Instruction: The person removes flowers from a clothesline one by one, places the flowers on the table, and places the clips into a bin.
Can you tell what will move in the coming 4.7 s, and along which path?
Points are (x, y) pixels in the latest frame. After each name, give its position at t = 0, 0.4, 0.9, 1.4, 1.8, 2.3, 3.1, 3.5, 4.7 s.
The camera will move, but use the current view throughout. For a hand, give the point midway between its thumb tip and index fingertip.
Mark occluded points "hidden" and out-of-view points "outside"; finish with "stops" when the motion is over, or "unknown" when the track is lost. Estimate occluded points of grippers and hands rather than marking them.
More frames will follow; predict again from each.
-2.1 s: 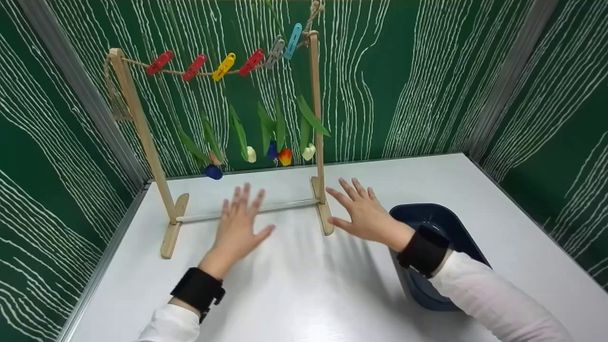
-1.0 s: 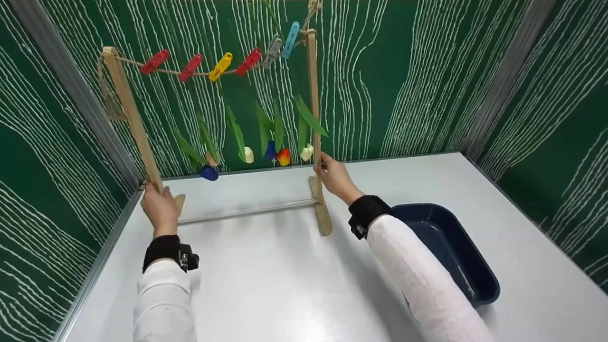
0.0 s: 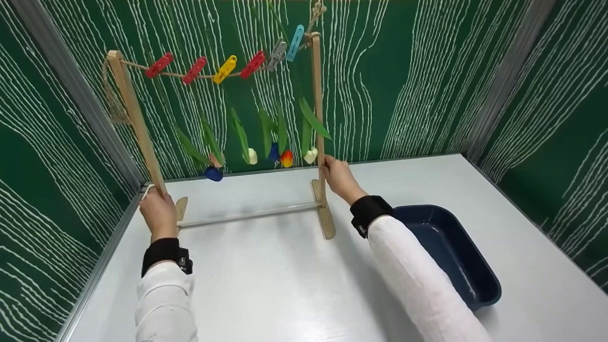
wooden clothesline rack: (250, 215) (252, 218) (257, 221) (265, 227) (274, 232) (280, 240) (285, 252) stops
light blue clothespin: (295, 43) (302, 44) (312, 46) (330, 49) (345, 52) (362, 57) (379, 65) (384, 68) (385, 66)
gray clothespin: (276, 55) (283, 56) (292, 58) (309, 62) (322, 66) (337, 71) (353, 78) (356, 81) (357, 81)
red clothespin: (254, 65) (258, 67) (266, 69) (281, 72) (293, 76) (306, 81) (319, 90) (321, 94) (323, 94)
white tulip: (308, 121) (313, 122) (321, 126) (336, 131) (348, 136) (361, 143) (374, 153) (377, 156) (379, 155)
orange-red tulip: (282, 124) (286, 126) (295, 131) (307, 135) (318, 142) (328, 147) (340, 157) (344, 163) (345, 162)
dark blue tulip: (267, 123) (271, 124) (278, 129) (290, 135) (302, 140) (311, 146) (321, 156) (324, 160) (326, 159)
left hand: (175, 189) (178, 191) (182, 194) (190, 199) (197, 205) (200, 213) (203, 226) (203, 230) unknown
right hand: (333, 164) (336, 167) (344, 172) (357, 179) (367, 186) (379, 194) (391, 206) (394, 209) unknown

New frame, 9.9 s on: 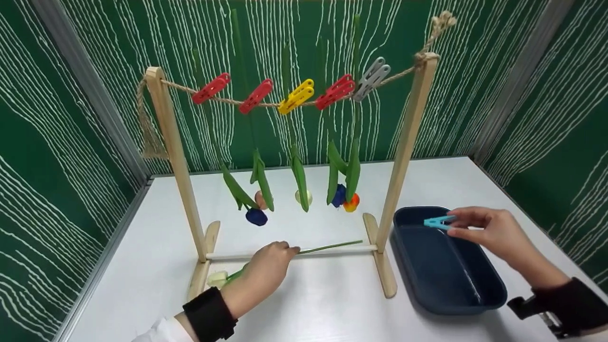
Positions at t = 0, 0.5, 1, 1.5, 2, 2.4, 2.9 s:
light blue clothespin: (440, 223) (431, 249) (425, 266) (426, 271) stops
white tulip: (280, 256) (271, 266) (270, 275) stops
left hand: (301, 253) (294, 264) (292, 270) (290, 270) (322, 246) (349, 214) unknown
right hand: (459, 220) (448, 245) (444, 264) (444, 270) (447, 229) (447, 177) unknown

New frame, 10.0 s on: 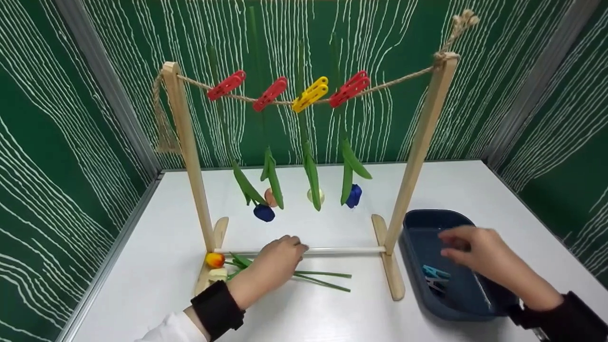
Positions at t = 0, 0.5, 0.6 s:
left hand: (315, 252) (353, 211) unknown
right hand: (452, 244) (442, 175) unknown

